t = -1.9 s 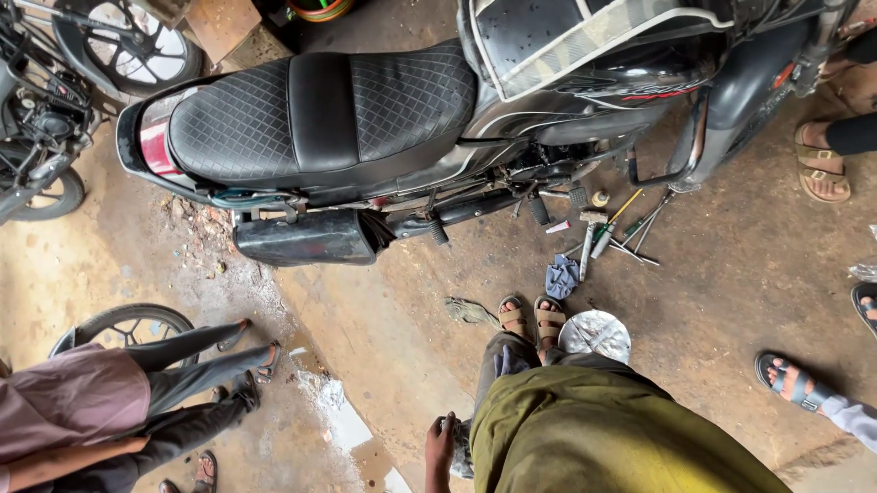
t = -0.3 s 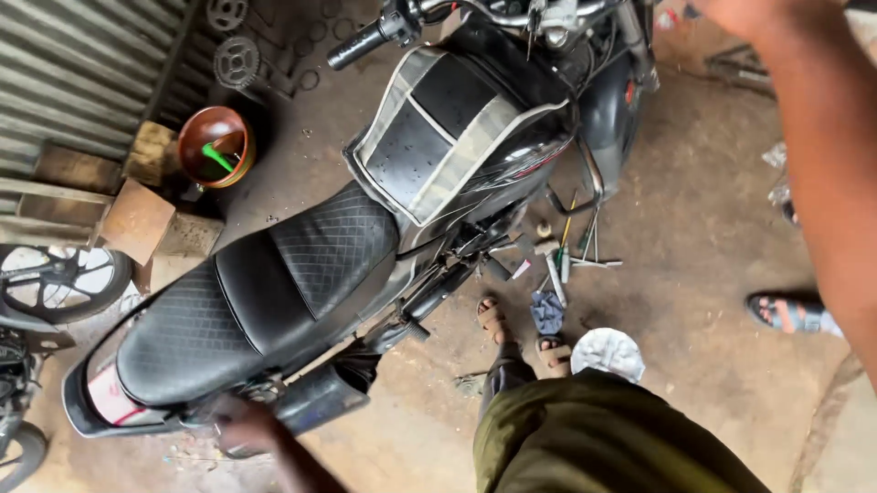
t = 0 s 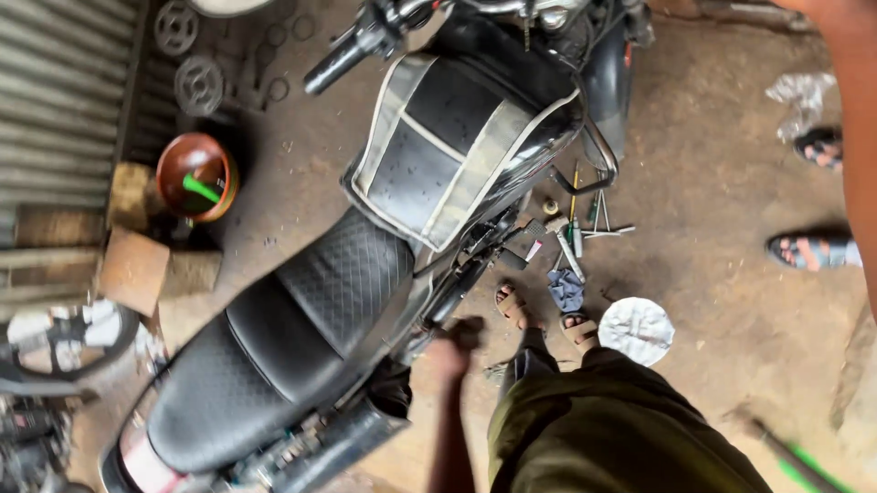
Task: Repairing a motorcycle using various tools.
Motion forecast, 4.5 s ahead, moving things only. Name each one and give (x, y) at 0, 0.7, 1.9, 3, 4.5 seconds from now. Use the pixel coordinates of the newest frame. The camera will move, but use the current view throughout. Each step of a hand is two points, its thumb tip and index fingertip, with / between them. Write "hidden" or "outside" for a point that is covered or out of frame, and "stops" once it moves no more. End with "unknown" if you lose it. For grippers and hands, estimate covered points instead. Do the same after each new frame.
long screwdriver with yellow shaft and green handle: (573, 205) (573, 205) (573, 205) (573, 205) (626, 231)
stained white rag: (466, 334) (475, 346) (547, 385) (621, 241) (621, 241)
left hand: (464, 337)/(463, 331) (463, 318)/(468, 312) (578, 389)/(586, 386) (531, 310)/(525, 294) (513, 252)/(524, 239)

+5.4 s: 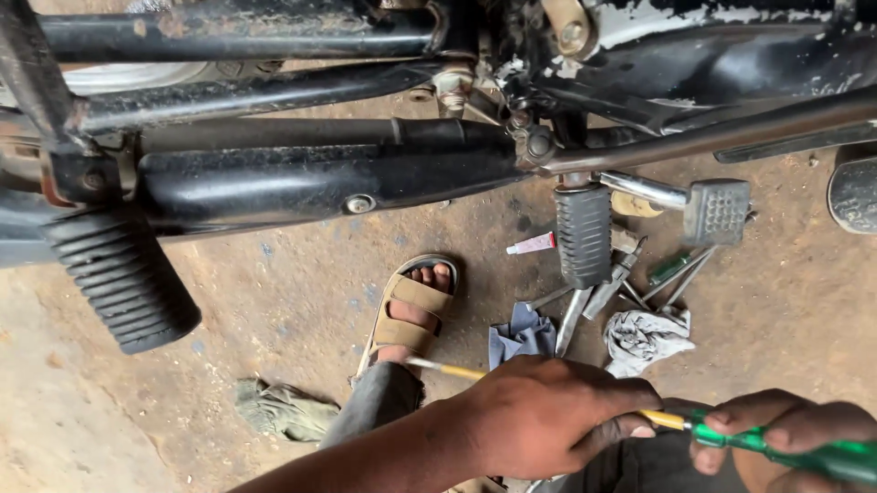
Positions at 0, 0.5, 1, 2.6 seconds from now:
long screwdriver with yellow shaft and green handle: (651, 415) (607, 357) (744, 384) hidden
left hand: (625, 444)/(653, 411) (640, 398)/(643, 368) (666, 144)/(663, 383) unknown
right hand: (787, 476)/(758, 433) (848, 386)/(829, 360) (755, 449)/(768, 427) unknown

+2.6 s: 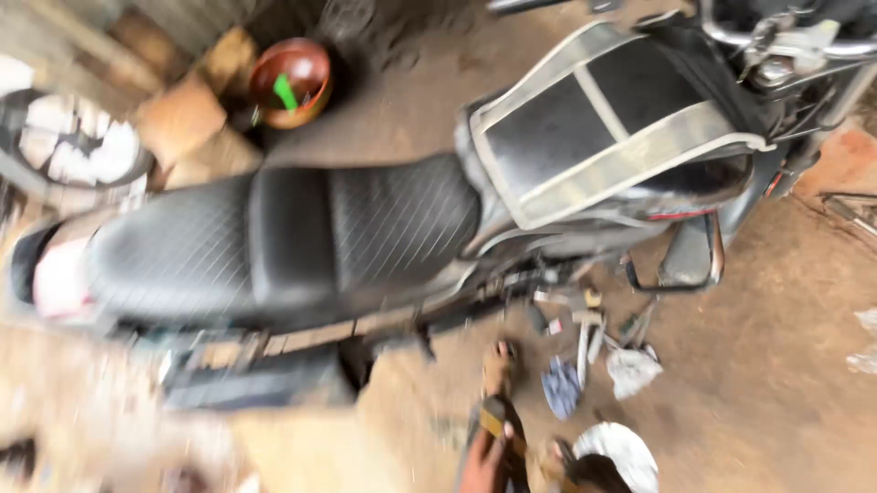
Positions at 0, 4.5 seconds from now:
long screwdriver with yellow shaft and green handle: (521, 446) (264, 206)
left hand: (502, 424)/(505, 423) outside
right hand: (591, 468)/(591, 450) (255, 151)/(248, 152)

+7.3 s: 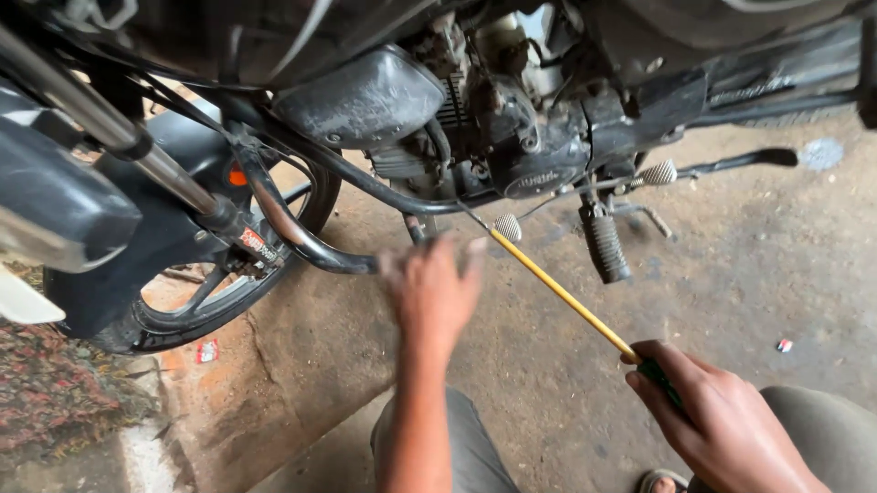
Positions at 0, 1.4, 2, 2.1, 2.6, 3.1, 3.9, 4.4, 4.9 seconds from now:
long screwdriver with yellow shaft and green handle: (582, 312) (520, 234) (507, 227) (507, 226) (501, 225) stops
left hand: (476, 244)/(459, 239) (491, 180)/(462, 114) (481, 178)/(450, 119) (481, 178)/(451, 120) (479, 177)/(450, 122) (477, 176)/(450, 122) (483, 180)/(451, 123) stops
right hand: (633, 383)/(637, 364) (542, 291)/(520, 277) (533, 278)/(503, 270) (532, 278)/(503, 270) (525, 277)/(496, 265) (514, 278)/(495, 262) (504, 286)/(500, 267) (503, 285)/(506, 261) (523, 270)/(490, 263)

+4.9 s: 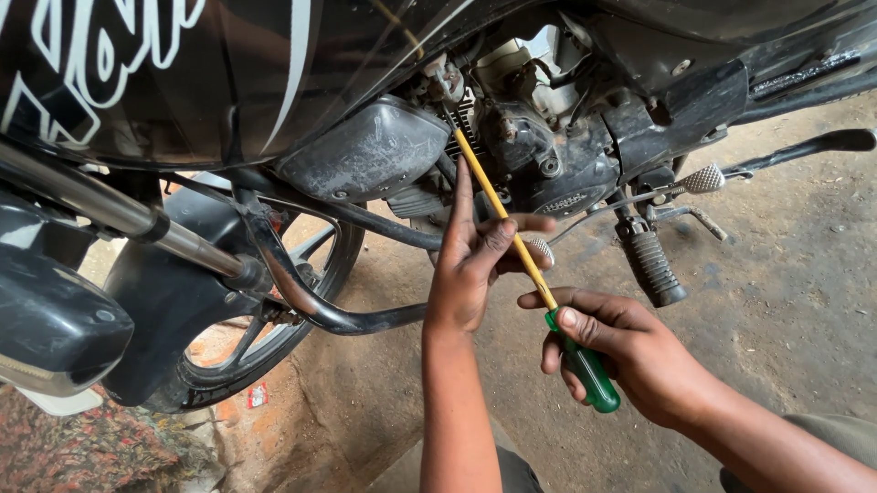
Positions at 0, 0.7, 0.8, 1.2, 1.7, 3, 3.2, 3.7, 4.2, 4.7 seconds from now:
right hand: (560, 306)/(524, 297) (576, 311)/(530, 284) (575, 311)/(534, 284) (567, 305)/(538, 287) (565, 319)/(541, 285) (595, 372)/(546, 350) (592, 373)/(549, 356) (596, 369)/(563, 349) (597, 369)/(568, 350) (605, 365)/(572, 350)

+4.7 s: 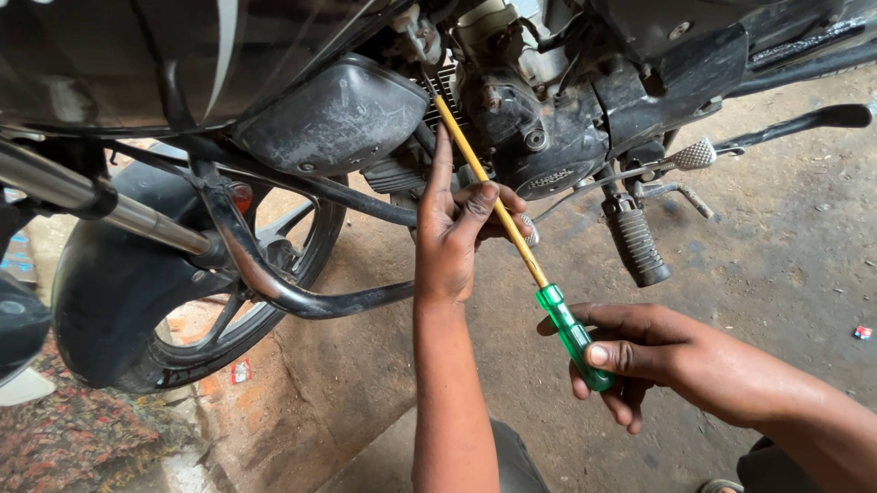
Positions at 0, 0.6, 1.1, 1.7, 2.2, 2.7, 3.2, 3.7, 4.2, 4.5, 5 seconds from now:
left hand: (494, 187)/(445, 123) (492, 185)/(449, 123) (485, 183)/(455, 124) (481, 252)/(485, 212) (288, 225)/(291, 208) (300, 216)/(309, 206) (278, 222)/(276, 204) (222, 272)/(224, 245) (209, 274)/(204, 247) (215, 260)/(227, 230) (229, 257)/(208, 229)
right hand: (590, 346)/(557, 329) (580, 358)/(559, 333) (577, 357)/(552, 331) (573, 349)/(544, 328) (572, 348)/(545, 324) (575, 352)/(551, 328) (575, 352)/(551, 333) (577, 345)/(557, 324) (584, 336)/(569, 321) (580, 333)/(567, 318) (585, 326)/(563, 318)

